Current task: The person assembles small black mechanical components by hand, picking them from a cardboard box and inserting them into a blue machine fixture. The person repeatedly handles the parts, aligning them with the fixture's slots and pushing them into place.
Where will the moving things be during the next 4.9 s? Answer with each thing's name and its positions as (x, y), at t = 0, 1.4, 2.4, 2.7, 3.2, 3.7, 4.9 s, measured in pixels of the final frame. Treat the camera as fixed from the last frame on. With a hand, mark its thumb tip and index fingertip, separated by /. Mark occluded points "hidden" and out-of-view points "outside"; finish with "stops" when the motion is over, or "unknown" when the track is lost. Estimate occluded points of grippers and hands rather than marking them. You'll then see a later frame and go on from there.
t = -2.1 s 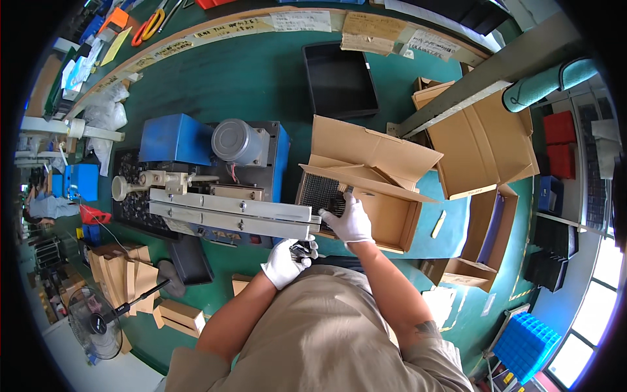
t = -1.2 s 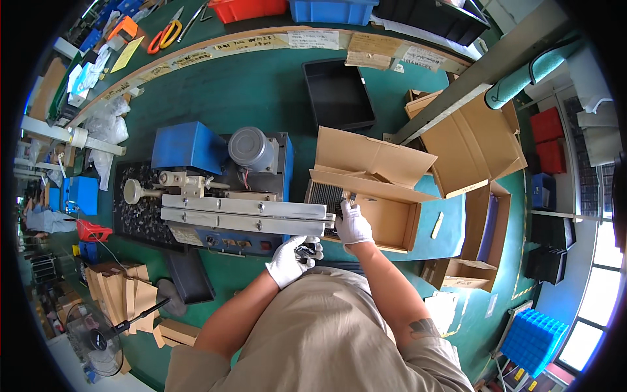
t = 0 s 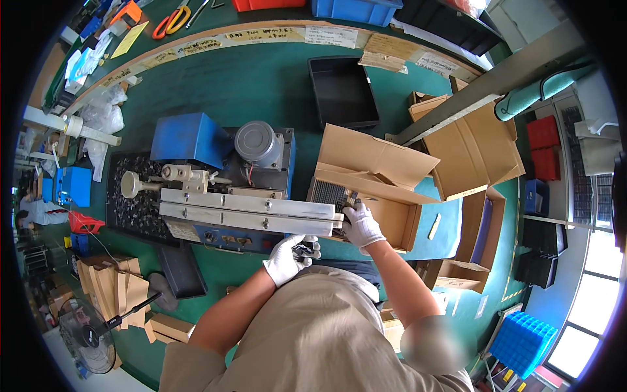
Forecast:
bunch of small black components: (303, 252) (316, 252) (357, 217) (358, 216) (358, 229) (353, 229) (340, 242)
small handful of black components: (348, 204) (356, 230) hidden hidden hidden hidden hidden
left hand: (300, 233)/(312, 240) (313, 232)/(323, 238) (354, 200)/(365, 199) (351, 199)/(362, 200) (354, 208)/(365, 212) (350, 209)/(364, 214) (331, 215)/(348, 212)
right hand: (337, 226)/(345, 211) (361, 228)/(365, 217) (371, 223)/(367, 200) (381, 217)/(378, 208) (380, 211)/(376, 209) (382, 208)/(377, 204) (352, 225)/(339, 211)

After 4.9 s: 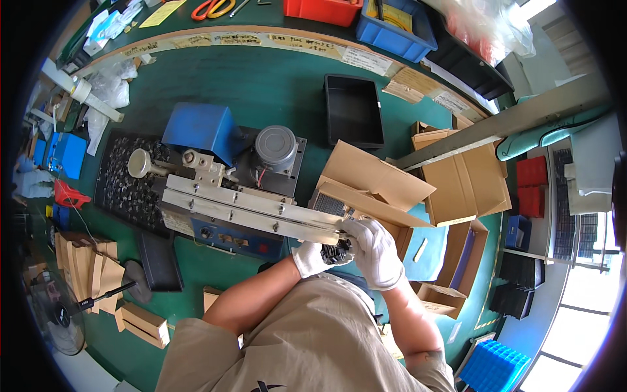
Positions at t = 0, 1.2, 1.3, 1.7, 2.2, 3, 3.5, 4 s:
left hand: (330, 227)/(346, 226) (330, 228)/(345, 233) (329, 228)/(344, 235) (322, 234)/(340, 237) (323, 249)/(336, 238) (331, 240)/(339, 249) (337, 239)/(344, 250) (339, 234)/(347, 243)
right hand: (354, 238)/(346, 223) (360, 234)/(356, 224) (355, 234)/(353, 225) (322, 235)/(319, 211) (265, 215)/(252, 200) (360, 239)/(364, 237) (381, 243)/(379, 235) (396, 229)/(379, 226)

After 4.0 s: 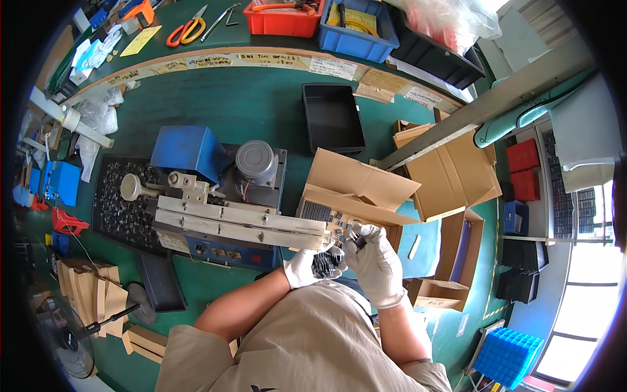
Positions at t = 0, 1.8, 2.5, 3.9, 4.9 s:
bunch of small black components: (325, 264) (319, 263) (319, 259) (316, 261) (314, 258)
left hand: (328, 239)/(337, 247) (321, 239)/(338, 244) (319, 231)/(337, 240) (317, 235)/(334, 241) (317, 230)/(334, 238)
right hand: (379, 228)/(361, 227) (338, 255)/(342, 247) (349, 250)/(348, 245) (333, 255)/(334, 252) (350, 243)/(342, 224)

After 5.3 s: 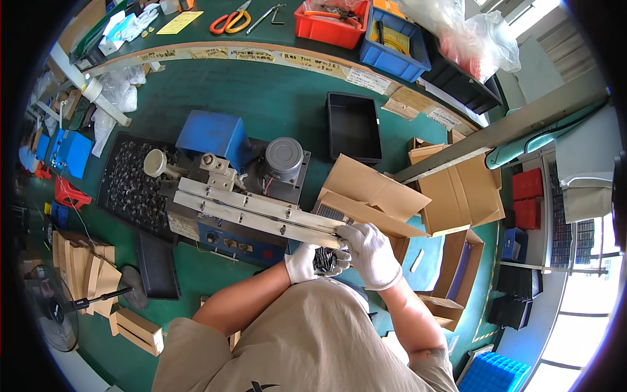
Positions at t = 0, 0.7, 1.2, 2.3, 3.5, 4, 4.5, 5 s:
left hand: (331, 237)/(343, 243) (321, 226)/(338, 235) (329, 233)/(344, 241) (330, 230)/(346, 240) (328, 233)/(346, 241) (339, 254)/(349, 249) (331, 236)/(347, 245) (332, 236)/(346, 240)
right hand: (352, 243)/(344, 231) (385, 352)/(371, 338) (351, 279)/(351, 261) (365, 251)/(367, 232) (341, 268)/(345, 254) (341, 271)/(347, 264) (367, 241)/(367, 234) (350, 238)/(352, 228)

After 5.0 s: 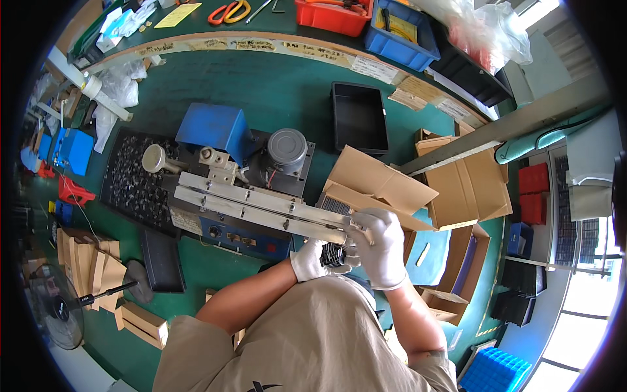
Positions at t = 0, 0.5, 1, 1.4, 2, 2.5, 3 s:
left hand: (338, 230)/(352, 234) (346, 245)/(358, 242) (340, 230)/(358, 244) (338, 233)/(352, 242) (350, 273)/(360, 245) (342, 231)/(359, 254) (339, 234)/(357, 252)
right hand: (356, 232)/(358, 223) (355, 244)/(359, 238) (372, 239)/(370, 225) (358, 237)/(352, 215) (340, 254)/(342, 243) (367, 238)/(364, 228) (362, 235)/(365, 221)

